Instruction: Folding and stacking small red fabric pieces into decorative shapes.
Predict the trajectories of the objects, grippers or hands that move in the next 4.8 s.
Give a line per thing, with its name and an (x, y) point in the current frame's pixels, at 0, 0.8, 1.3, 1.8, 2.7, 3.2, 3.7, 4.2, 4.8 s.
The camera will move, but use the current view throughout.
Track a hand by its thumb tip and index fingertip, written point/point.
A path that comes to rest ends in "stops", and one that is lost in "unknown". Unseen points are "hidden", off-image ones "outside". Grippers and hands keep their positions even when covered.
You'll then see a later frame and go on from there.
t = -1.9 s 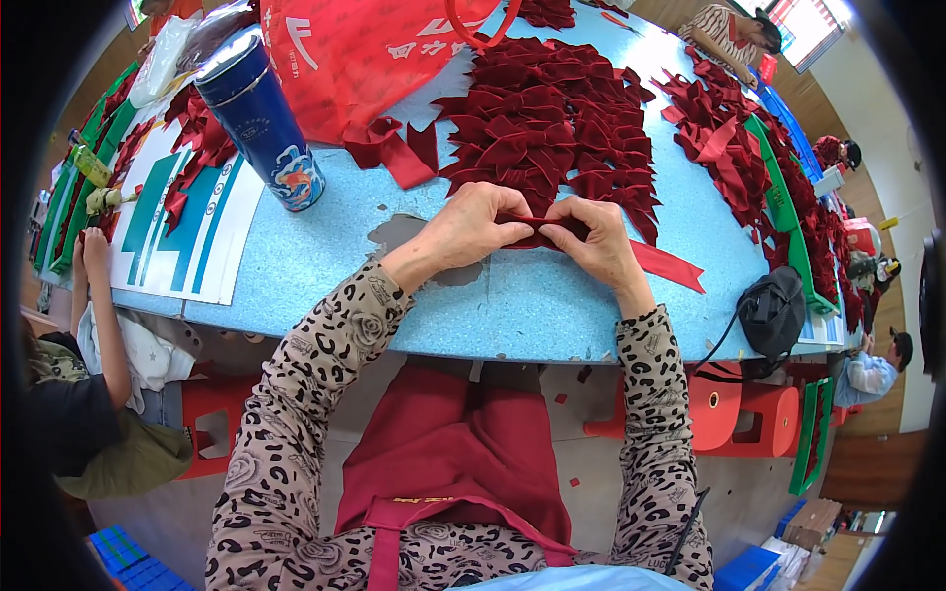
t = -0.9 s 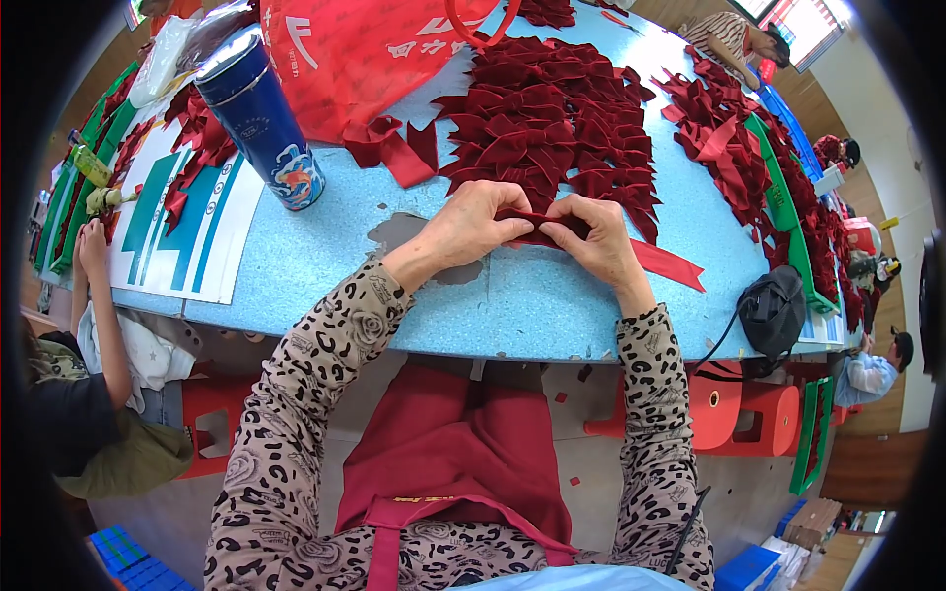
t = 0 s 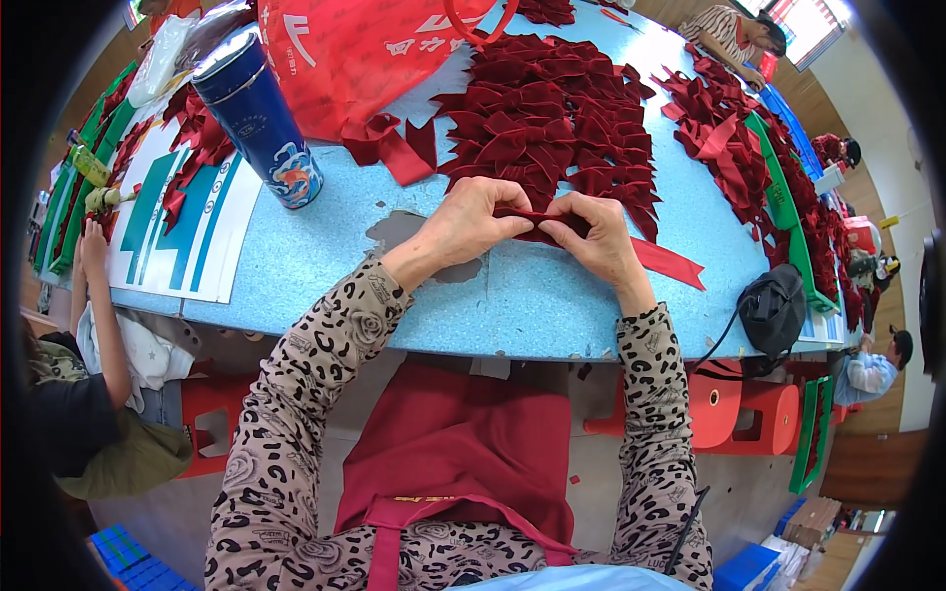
long red velvet ribbon: (535, 223) (538, 222) (620, 217) (672, 250) (533, 229) (515, 231) (551, 243) (558, 255) (558, 264)
left hand: (528, 225)/(525, 219) (525, 224)/(523, 221) (593, 214)/(589, 211) (599, 234)/(594, 231) (526, 229)/(527, 220) (505, 223)/(506, 213) (520, 226)/(519, 217) (526, 235)/(526, 226) (530, 251)/(530, 243)
right hand: (543, 226)/(550, 216) (548, 224)/(554, 214) (657, 224)/(656, 215) (761, 262)/(765, 255) (551, 227)/(551, 215) (527, 235)/(536, 234) (585, 218)/(568, 225) (615, 274)/(579, 249) (596, 272)/(584, 256)

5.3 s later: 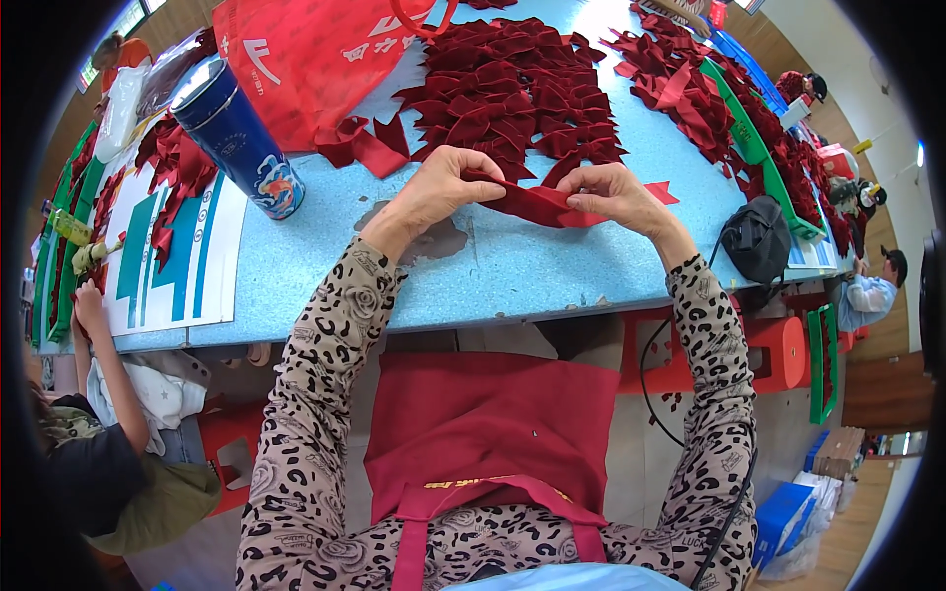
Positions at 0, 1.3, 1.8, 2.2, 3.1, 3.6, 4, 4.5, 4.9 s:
long red velvet ribbon: (535, 204) (524, 198) (524, 204) (522, 205) (523, 209) (506, 218) (495, 190) (514, 184) (535, 178)
left hand: (504, 194)/(505, 190) (492, 194)/(504, 180) (494, 198)/(507, 188) (487, 199)/(484, 199) (485, 198)/(479, 196) (492, 205)/(493, 188) (482, 195)/(478, 187) (506, 188)/(503, 185) (522, 182)/(521, 176)
right hand: (569, 206)/(560, 200) (566, 190)/(560, 197) (572, 195)/(563, 201) (576, 200)/(566, 203) (574, 204)/(572, 211) (509, 208)/(507, 194) (507, 195)/(514, 185) (527, 187)/(535, 176) (551, 182)/(563, 175)

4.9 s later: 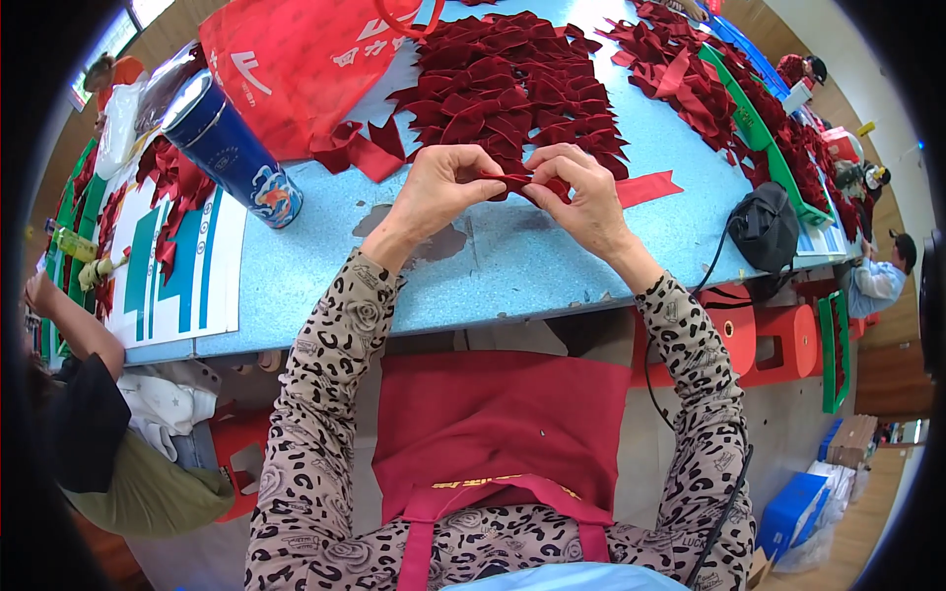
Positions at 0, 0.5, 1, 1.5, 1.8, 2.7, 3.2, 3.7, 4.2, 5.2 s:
long red velvet ribbon: (514, 183) (521, 181) (517, 191) (551, 210) (541, 212) (523, 205) (516, 200) (513, 192) (508, 191) (502, 194)
left hand: (500, 189)/(500, 182) (509, 185)/(509, 175) (507, 186)/(510, 180) (525, 198)/(530, 190) (526, 202)/(527, 193) (506, 206)/(503, 195) (500, 195)/(493, 178) (497, 187)/(500, 165) (491, 180)/(494, 169) (492, 181)/(491, 173)
right hand: (532, 186)/(543, 179) (541, 184)/(543, 172) (540, 195)/(533, 178) (584, 205)/(572, 193) (575, 199)/(569, 190) (518, 177)/(519, 174) (509, 175)/(508, 170) stops

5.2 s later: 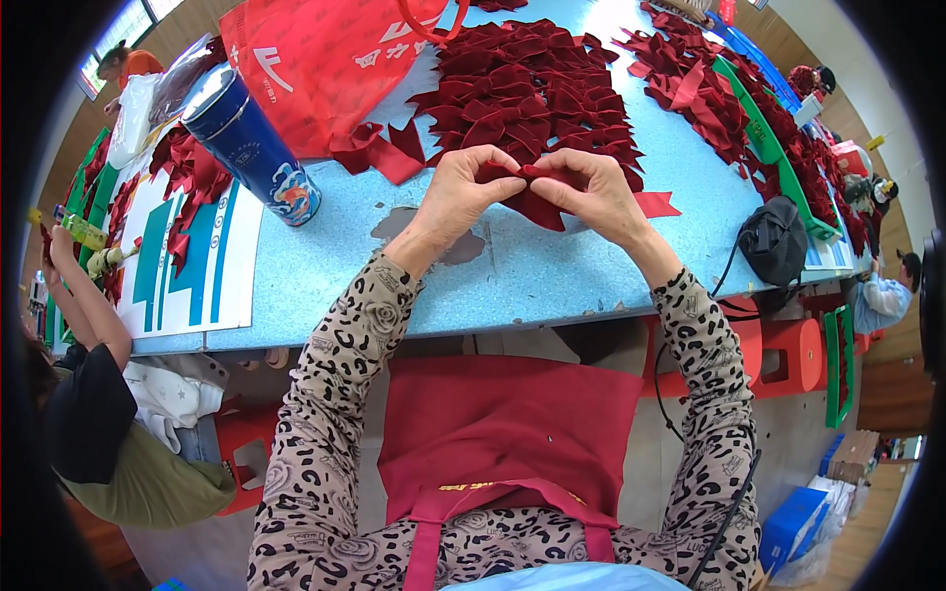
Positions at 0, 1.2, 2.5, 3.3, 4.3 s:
long red velvet ribbon: (532, 198) (540, 199) (581, 212) (601, 291) (538, 329)
left hand: (523, 185)/(522, 177) (528, 192)/(532, 179) (570, 204)/(579, 177) (589, 287)/(601, 271) (501, 354)/(501, 342)
right hand: (538, 181)/(534, 172) (549, 182)/(542, 179) (593, 200)/(590, 190) (621, 281)/(619, 266) (596, 283)/(594, 277)

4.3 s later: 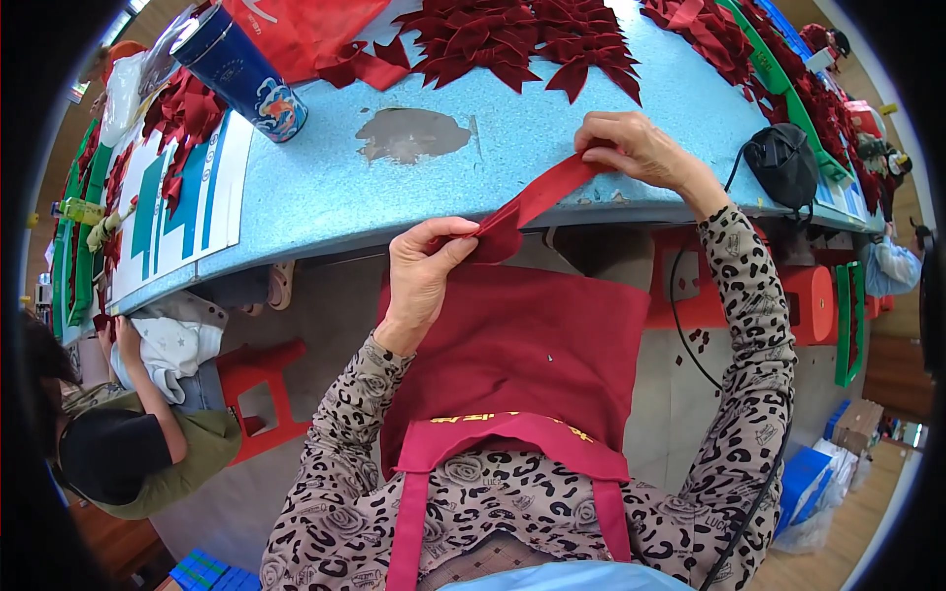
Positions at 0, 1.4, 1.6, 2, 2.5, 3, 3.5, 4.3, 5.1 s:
long red velvet ribbon: (520, 210) (502, 240) (499, 251) (515, 253) (518, 259) (515, 260) (515, 263) (495, 263) (490, 269)
left hand: (473, 242)/(471, 225) (475, 251)/(477, 236) (480, 257)/(483, 241) (496, 262)/(497, 242) (507, 262)/(501, 246) (505, 260)/(505, 249) (501, 261)/(501, 251) (483, 257)/(485, 249) (474, 253)/(484, 252)
right hand: (590, 157)/(588, 149) (526, 246)/(524, 222) (510, 267)/(515, 245) (540, 285)/(548, 270) (527, 244)/(511, 233) (518, 243)/(517, 236) (514, 241)/(513, 238) (499, 250)/(495, 242) (501, 251)/(491, 249)

